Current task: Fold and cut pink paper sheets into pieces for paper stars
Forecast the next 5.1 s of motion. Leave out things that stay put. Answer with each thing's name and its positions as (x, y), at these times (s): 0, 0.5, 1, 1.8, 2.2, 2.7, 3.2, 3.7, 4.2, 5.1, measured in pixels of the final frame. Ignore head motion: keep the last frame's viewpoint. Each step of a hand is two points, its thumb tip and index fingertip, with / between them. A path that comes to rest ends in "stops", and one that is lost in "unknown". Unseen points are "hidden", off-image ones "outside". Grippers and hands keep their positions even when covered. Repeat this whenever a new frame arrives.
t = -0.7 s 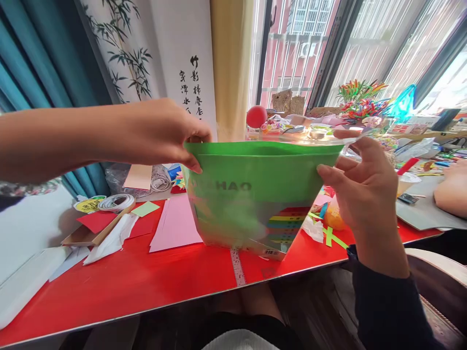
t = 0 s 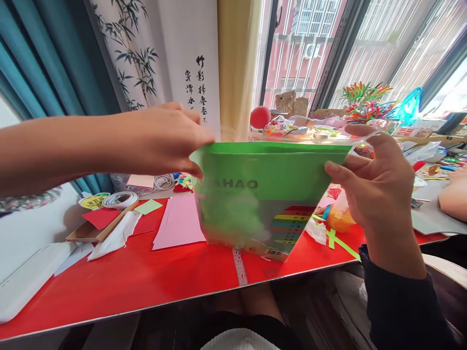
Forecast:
left hand: (210, 170)/(197, 159) (216, 163)/(212, 160) (217, 162)/(206, 160) (271, 167)/(264, 159) (301, 172)/(296, 154) unknown
right hand: (322, 169)/(347, 130) (321, 167)/(346, 129) (320, 168)/(348, 129) (322, 168)/(344, 131) (314, 175)/(331, 147) (312, 176)/(338, 145) (318, 175)/(342, 140) (320, 175)/(342, 140) (325, 179)/(349, 148) (333, 180)/(342, 159)

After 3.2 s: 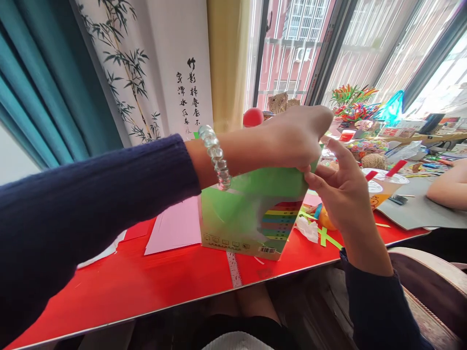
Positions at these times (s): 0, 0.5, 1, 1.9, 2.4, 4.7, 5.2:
plastic pack of coloured paper: (252, 201) (255, 199) (257, 198) (252, 201) (252, 202) (249, 206) (239, 211)
left hand: (312, 170)/(307, 169) (274, 166)/(265, 163) (235, 158)/(241, 140) (207, 157)/(199, 151) (202, 157)/(204, 151) (205, 191)/(196, 166) (188, 177)/(180, 148)
right hand: (305, 176)/(326, 141) (307, 175)/(326, 141) (311, 179)/(333, 149) (319, 180)/(327, 160) (320, 181)/(330, 160) (314, 184)/(318, 159) (309, 174)/(343, 135)

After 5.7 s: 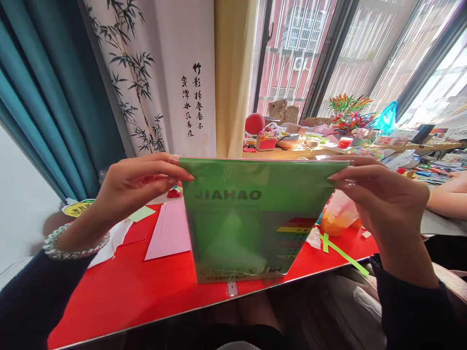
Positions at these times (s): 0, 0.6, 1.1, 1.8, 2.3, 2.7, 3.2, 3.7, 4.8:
plastic pack of coloured paper: (254, 219) (255, 220) (283, 101) (242, 158) (242, 177) (243, 174) (240, 169) (249, 172) (252, 175)
left hand: (179, 183)/(188, 180) (189, 185)/(177, 170) (193, 92)/(189, 73) (153, 159)/(156, 151) (156, 158)/(160, 151) (165, 162)/(168, 156) (229, 165)/(230, 169) (231, 178)/(232, 181) (214, 183)/(211, 186)
right hand: (335, 187)/(337, 176) (332, 186)/(356, 153) (297, 107)/(302, 99) (256, 153)/(246, 153) (248, 180)/(237, 178) (246, 175)/(236, 174) (241, 175)/(236, 170) (240, 192)/(230, 184) (234, 189)/(236, 186)

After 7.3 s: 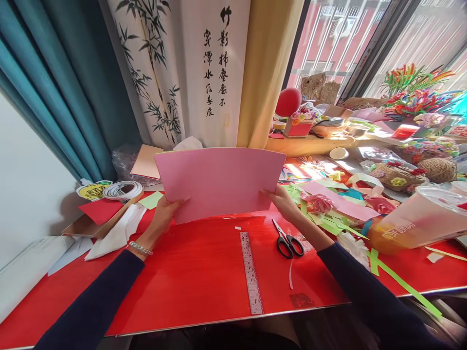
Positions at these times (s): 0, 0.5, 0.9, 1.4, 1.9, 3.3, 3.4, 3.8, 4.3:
stack of pink and green sheets: (220, 183) (218, 216) (220, 200) (222, 182) (225, 184) (280, 162) (276, 174) (271, 176) (273, 171)
left hand: (189, 196)/(188, 191) (181, 203)/(182, 206) unknown
right hand: (260, 188)/(254, 183) (265, 194)/(261, 194) unknown

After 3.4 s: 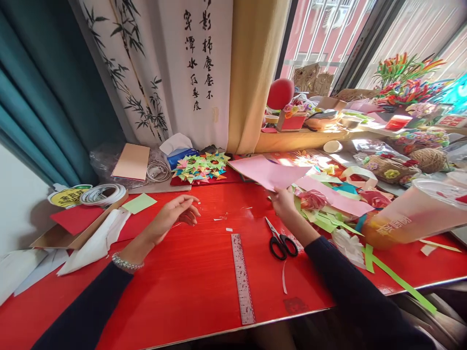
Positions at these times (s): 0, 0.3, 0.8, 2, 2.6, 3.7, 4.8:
single pink paper sheet: hidden hidden hidden (277, 150) (212, 242) (214, 229) (217, 224)
clear patterned ruler: (242, 277) (242, 277) (242, 277) (242, 277) (269, 221) (279, 234) (279, 234)
black-handled scissors: (279, 242) (279, 242) (279, 242) (279, 242) (291, 234) stops
left hand: (196, 199)/(199, 202) (242, 184)/(242, 190) (256, 175)/(254, 176) (253, 154)/(252, 155) (181, 298)/(192, 302) (225, 219)/(230, 211) (225, 248)/(232, 239)
right hand: (273, 177)/(270, 174) (264, 182)/(264, 179) (265, 177)/(260, 177) (258, 187)/(253, 182) (267, 251)/(252, 235) (255, 273)/(239, 250) (257, 278)/(239, 259)

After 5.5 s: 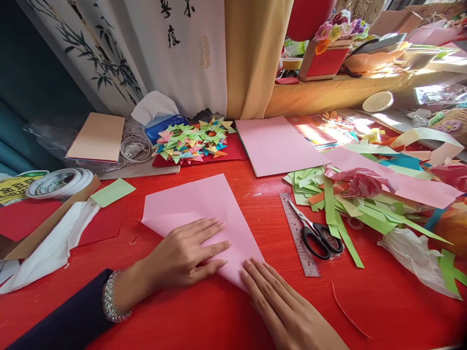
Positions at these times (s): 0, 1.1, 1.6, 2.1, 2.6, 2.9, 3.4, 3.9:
single pink paper sheet: (208, 222) (215, 233) (210, 229) (208, 231) (207, 237) (208, 230) (204, 245) (160, 309)
left hand: (220, 259)/(230, 245) (215, 261)/(228, 245) (219, 263)/(229, 247) (229, 271)/(226, 243) (161, 239)/(167, 212) (168, 247)/(168, 214) (202, 290)/(218, 257) (104, 171)/(129, 165)

